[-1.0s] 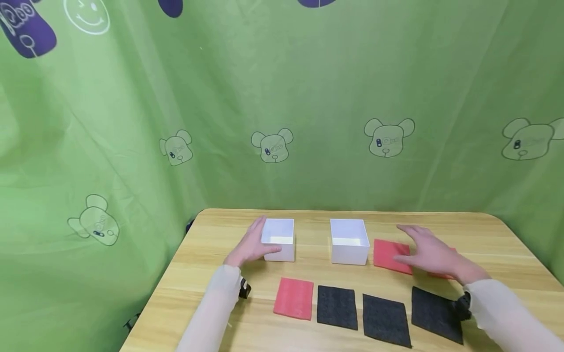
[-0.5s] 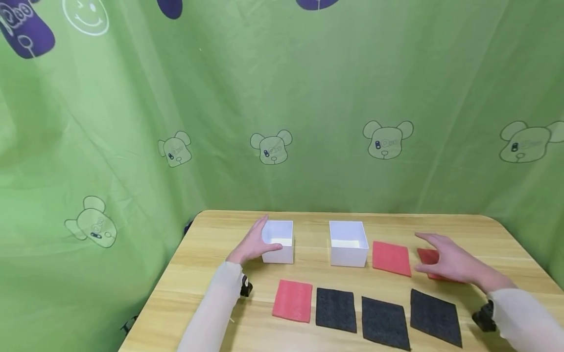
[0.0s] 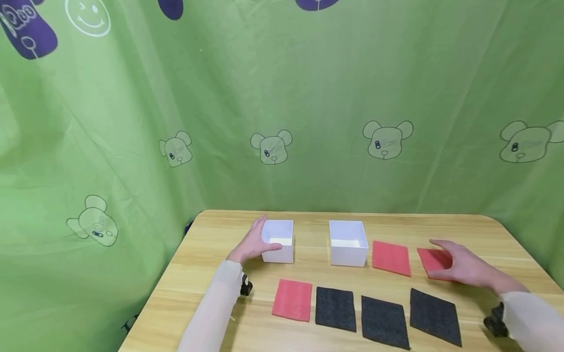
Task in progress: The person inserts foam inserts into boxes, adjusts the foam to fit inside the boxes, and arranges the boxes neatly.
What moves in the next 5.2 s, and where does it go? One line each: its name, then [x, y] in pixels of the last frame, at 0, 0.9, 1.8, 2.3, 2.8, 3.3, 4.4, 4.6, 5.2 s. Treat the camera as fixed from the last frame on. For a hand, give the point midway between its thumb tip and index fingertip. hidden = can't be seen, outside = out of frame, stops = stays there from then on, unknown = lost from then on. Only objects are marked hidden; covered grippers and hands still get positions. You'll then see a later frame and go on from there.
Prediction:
red foam square: [436, 262] [440, 263] [438, 262] [430, 255] [407, 241] [382, 232] [326, 225] [320, 224] [306, 227]
right hand: [440, 255] [450, 262] [448, 262] [440, 254] [420, 241] [395, 231] [344, 222] [336, 222] [321, 226]

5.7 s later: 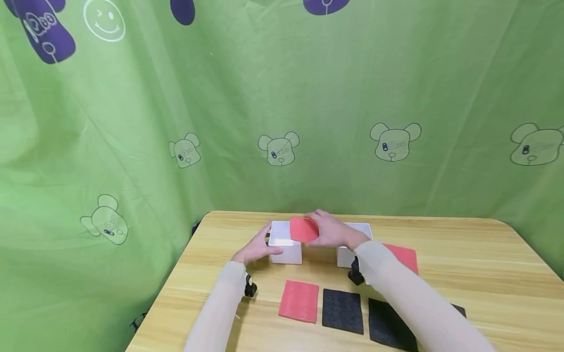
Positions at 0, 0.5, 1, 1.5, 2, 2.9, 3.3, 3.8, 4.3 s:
red foam square: [304, 230] [296, 233] [292, 234] [290, 234] [286, 233] stops
right hand: [318, 229] [310, 232] [305, 234] [302, 234] [300, 234] [295, 233] [292, 233] stops

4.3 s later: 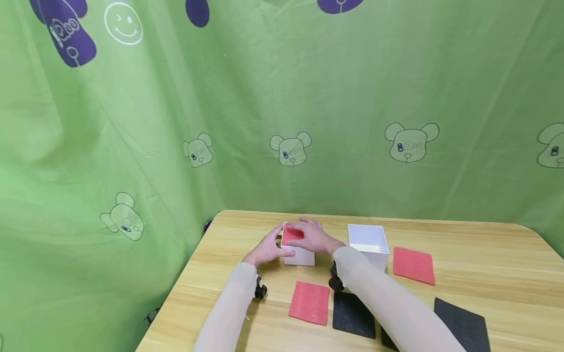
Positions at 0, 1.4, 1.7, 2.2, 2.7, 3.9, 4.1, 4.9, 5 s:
right hand: [300, 233] [317, 234] [319, 234] [319, 235] [323, 231] [432, 242] [431, 250] [425, 263] [425, 263]

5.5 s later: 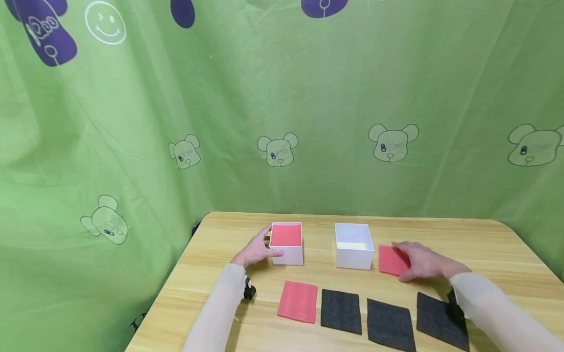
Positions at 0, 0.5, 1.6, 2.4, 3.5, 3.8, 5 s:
red foam square: [395, 260] [397, 254] [369, 229] [327, 227] [293, 232] [288, 233] [284, 234]
right hand: [406, 260] [408, 252] [381, 229] [339, 228] [307, 232] [303, 234] [297, 236]

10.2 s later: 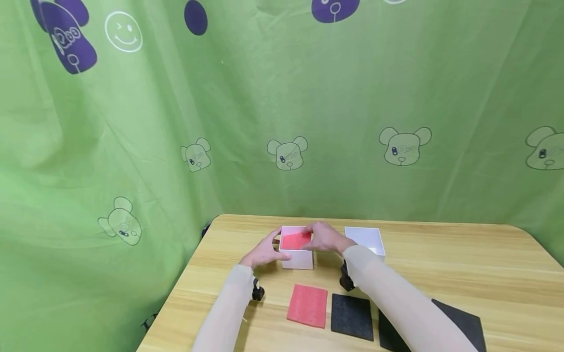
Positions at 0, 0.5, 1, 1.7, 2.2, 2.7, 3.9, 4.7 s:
red foam square: [308, 306] [308, 306] [308, 306] [308, 306] [304, 305] [305, 305] [310, 249] [298, 236]
right hand: [315, 240] [317, 237] [330, 244] [332, 286] [318, 304] [318, 304] [323, 248] [312, 237]

